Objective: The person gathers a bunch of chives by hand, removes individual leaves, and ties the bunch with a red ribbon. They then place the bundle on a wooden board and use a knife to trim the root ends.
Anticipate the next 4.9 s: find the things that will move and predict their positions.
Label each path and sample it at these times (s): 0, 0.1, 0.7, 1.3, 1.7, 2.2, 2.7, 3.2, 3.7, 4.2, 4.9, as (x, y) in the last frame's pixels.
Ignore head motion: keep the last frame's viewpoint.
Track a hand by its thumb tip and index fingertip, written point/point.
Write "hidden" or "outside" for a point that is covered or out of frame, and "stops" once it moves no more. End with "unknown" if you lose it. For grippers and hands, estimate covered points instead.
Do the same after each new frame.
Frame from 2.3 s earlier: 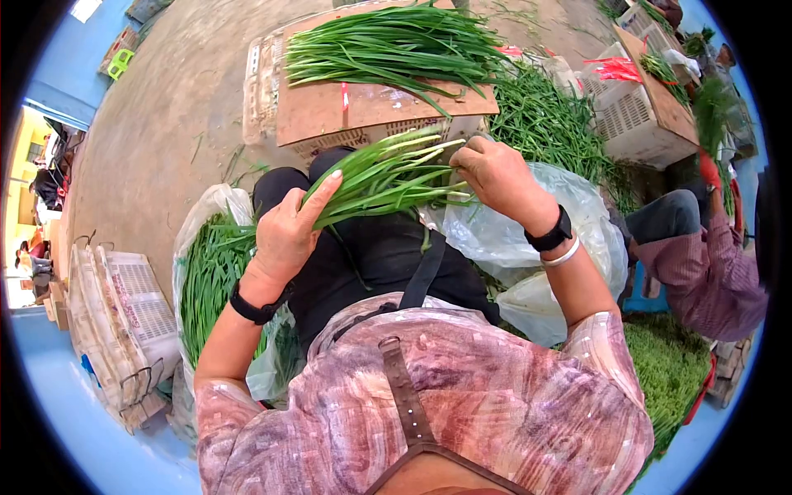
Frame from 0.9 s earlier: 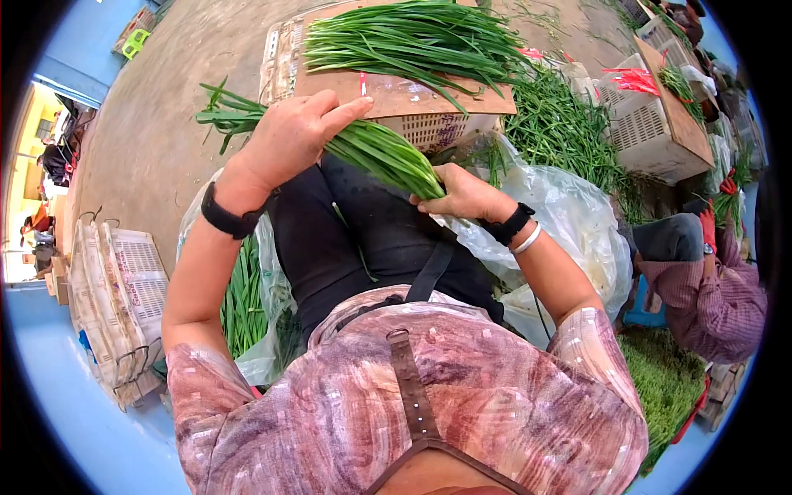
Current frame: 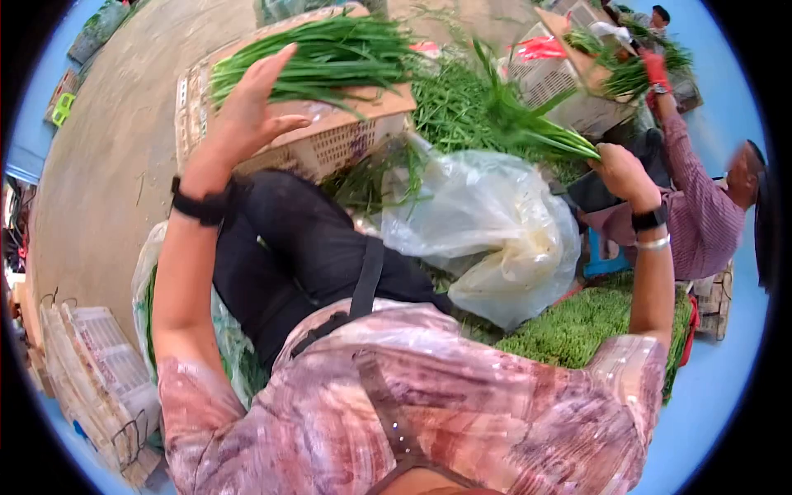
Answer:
small handful of chives: (526, 121) (541, 129) (257, 143) (163, 72) (184, 77) (187, 73) (156, 92) (158, 105) (272, 24) (297, 102) (362, 158)
left hand: (306, 110)/(295, 35) (311, 103)/(294, 49) (270, 90)/(297, 88) (208, 77)/(195, 57) (211, 94)/(211, 73) (207, 76)/(201, 60) (166, 81)/(173, 73) (155, 85)/(162, 82) (205, 42)/(222, 45) (301, 152)/(319, 161) (349, 215)/(347, 223)
right hand: (591, 162)/(601, 160) (597, 156)/(607, 156) (385, 120)/(379, 109) (188, 110)/(193, 61) (197, 100)/(202, 59) (189, 63)/(191, 68) (233, 45)/(236, 50) (244, 92)/(244, 72) (281, 87)/(273, 98) (276, 172)/(280, 169) (332, 258)/(269, 172)

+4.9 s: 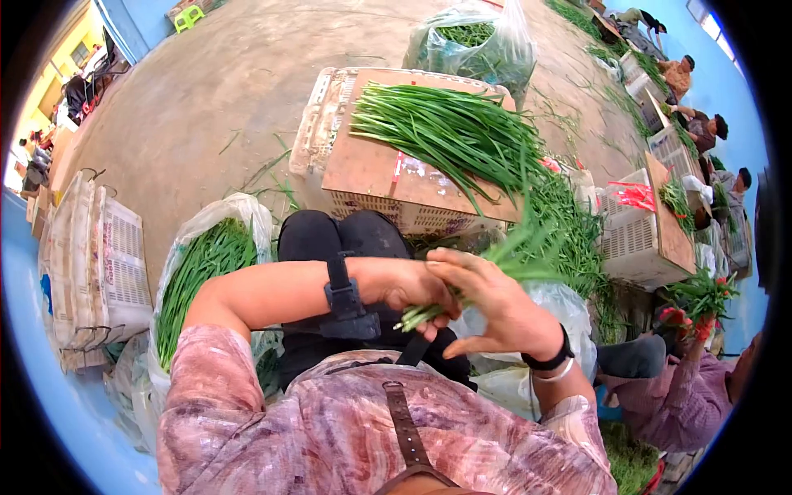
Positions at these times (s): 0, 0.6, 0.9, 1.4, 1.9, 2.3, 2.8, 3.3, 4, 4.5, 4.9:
small handful of chives: (489, 272) (489, 148) (447, 58) hidden hidden hidden hidden hidden hidden hidden hidden
red ribbon: (397, 171) (397, 171) (397, 171) (397, 171) (397, 171) (397, 171) (397, 171) (399, 161) (402, 151) (401, 159) (402, 157)
left hand: (457, 312)/(451, 317) (421, 117)/(435, 127) (390, 128)/(407, 80) (393, 127)/(400, 86) (396, 131)/(399, 74) (394, 126)/(403, 83) (391, 119)/(414, 71) (401, 127)/(409, 93) (400, 127)/(409, 97) (397, 131)/(401, 113) (404, 131)/(418, 100)
right hand: (446, 352)/(435, 265) (497, 151)/(492, 137) (456, 63)/(452, 54) (408, 89)/(410, 89) (411, 99)/(411, 96) (416, 87)/(424, 92) (415, 93)/(422, 101) (414, 92)/(422, 99) (412, 72)/(413, 74) (407, 93)/(408, 97) (403, 179)/(402, 165)

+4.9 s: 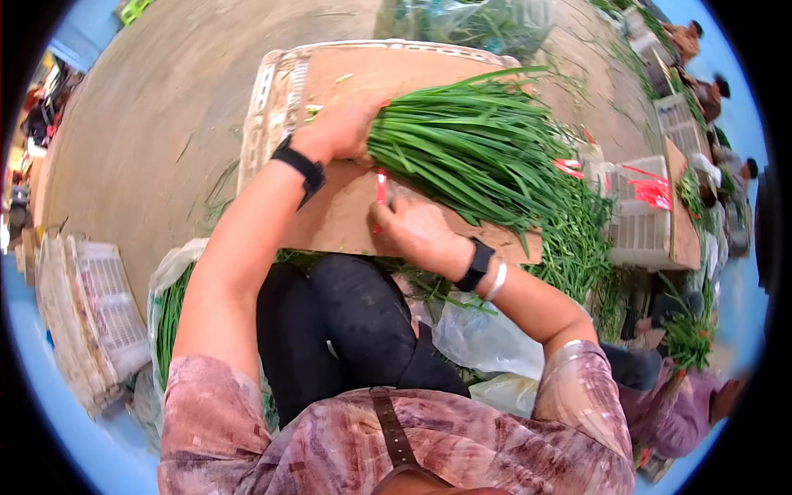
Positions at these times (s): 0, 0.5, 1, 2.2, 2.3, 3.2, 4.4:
large bunch of chives: (445, 142) (457, 140) (443, 157) (441, 164) stops
red ribbon: (381, 186) (379, 159) (376, 164) (373, 162) (374, 160) (375, 168) (372, 170)
left hand: (381, 158)/(399, 104) (370, 160)/(379, 116) (369, 195)/(369, 138) (367, 167)/(367, 146) (364, 155)/(365, 145) (359, 158)/(365, 157) (367, 141)/(363, 147)
right hand: (384, 232)/(381, 211) (382, 144)/(386, 143) (374, 141)/(383, 140) (370, 134)/(375, 133) (372, 133)/(375, 129) (370, 137)/(374, 137) (371, 168)/(380, 137)

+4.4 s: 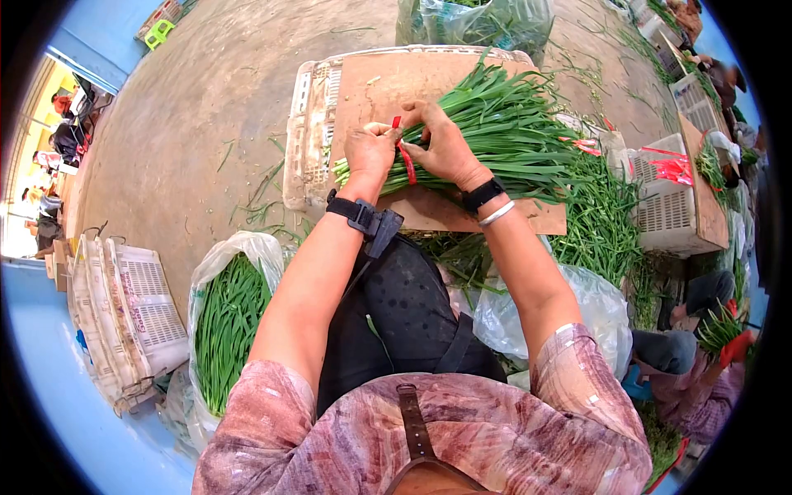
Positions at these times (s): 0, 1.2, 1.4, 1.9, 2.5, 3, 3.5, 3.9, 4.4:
red ribbon: (405, 151) (389, 129) (393, 130) (403, 152) (409, 139) (408, 158) (398, 145) (410, 159) (409, 157)
left hand: (399, 128)/(396, 135) (388, 128)/(386, 134) (390, 125)/(389, 130) (383, 129)/(385, 125) (412, 164)/(414, 161) (411, 176)/(413, 165) (400, 174)/(414, 163) (396, 144)/(385, 137) (397, 150)/(393, 151)
right hand: (404, 144)/(409, 118) (397, 139)/(400, 136) (398, 135)/(404, 135) (410, 136)/(413, 139) (410, 124)/(412, 129) (384, 128)/(387, 121) (417, 164)/(421, 154) (424, 164)/(427, 158) (423, 130)/(420, 127)

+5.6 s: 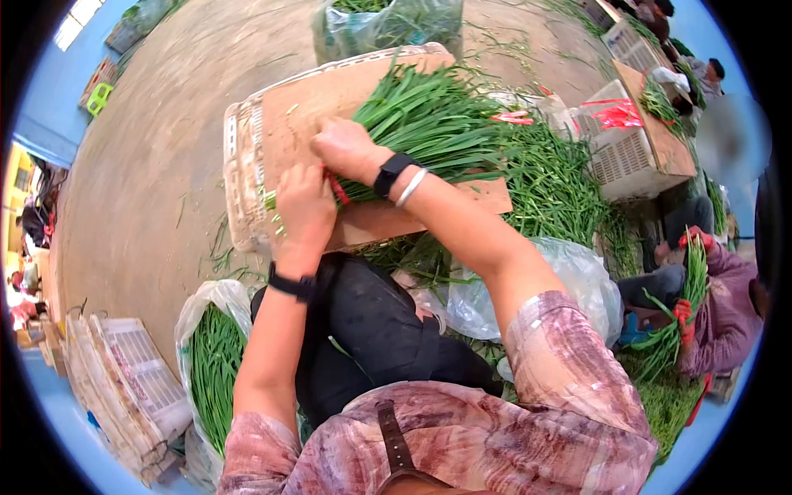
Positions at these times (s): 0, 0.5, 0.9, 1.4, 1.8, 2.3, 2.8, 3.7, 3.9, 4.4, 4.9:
large bunch of chives: (396, 139) (409, 158) (261, 164) (327, 193) (335, 190) (329, 187) (330, 177) (307, 188) (296, 192) (288, 202) (286, 197)
red ribbon: (335, 186) (326, 201) (198, 174) (354, 194) (354, 193) hidden hidden (341, 165) (343, 169) stops
translucent white plastic bag: (544, 291) (544, 291) (544, 291) (539, 307) (558, 364) (572, 330) stops
broad-bladed knife: hidden hidden hidden hidden (529, 280) (518, 272) (511, 266) (526, 239) (494, 191) (420, 168) (408, 147)
left hand: (329, 173)/(318, 168) (275, 205)/(312, 195) (259, 120)/(238, 88) (358, 201)/(366, 142) (364, 203)/(367, 144) (383, 208)/(373, 137) (391, 206)/(392, 123) (389, 177)/(382, 150) (391, 177)/(380, 148) (384, 163)/(382, 150) (385, 175)/(384, 155)
right hand: (321, 151)/(322, 149) (308, 185)/(311, 175) (368, 175)/(331, 130) (535, 310)/(539, 281) (536, 417)/(536, 416) (501, 298)/(498, 297) (491, 296)/(499, 299) (518, 296)/(520, 289) (490, 263)/(491, 253) (440, 233)/(453, 229) (429, 207)/(432, 197)

